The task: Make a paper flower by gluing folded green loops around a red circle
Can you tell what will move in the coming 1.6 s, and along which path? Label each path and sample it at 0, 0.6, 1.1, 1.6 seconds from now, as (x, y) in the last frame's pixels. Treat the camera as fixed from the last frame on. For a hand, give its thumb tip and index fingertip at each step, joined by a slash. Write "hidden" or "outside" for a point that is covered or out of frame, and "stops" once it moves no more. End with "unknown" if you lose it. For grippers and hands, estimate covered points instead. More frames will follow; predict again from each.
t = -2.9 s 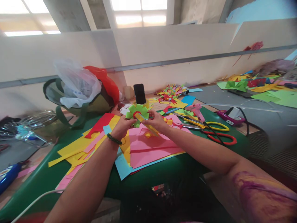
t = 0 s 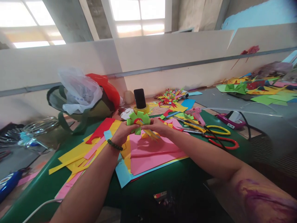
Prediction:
green paper flower with red centre and yellow strip: (138, 120) (140, 122) (140, 119) (127, 112)
left hand: (142, 126)/(139, 124) (143, 125)/(142, 123) (143, 123)/(140, 123) (131, 118)/(129, 116)
right hand: (141, 128)/(141, 126) (142, 128)/(142, 126) (140, 126)/(142, 125) (148, 111)/(149, 116)

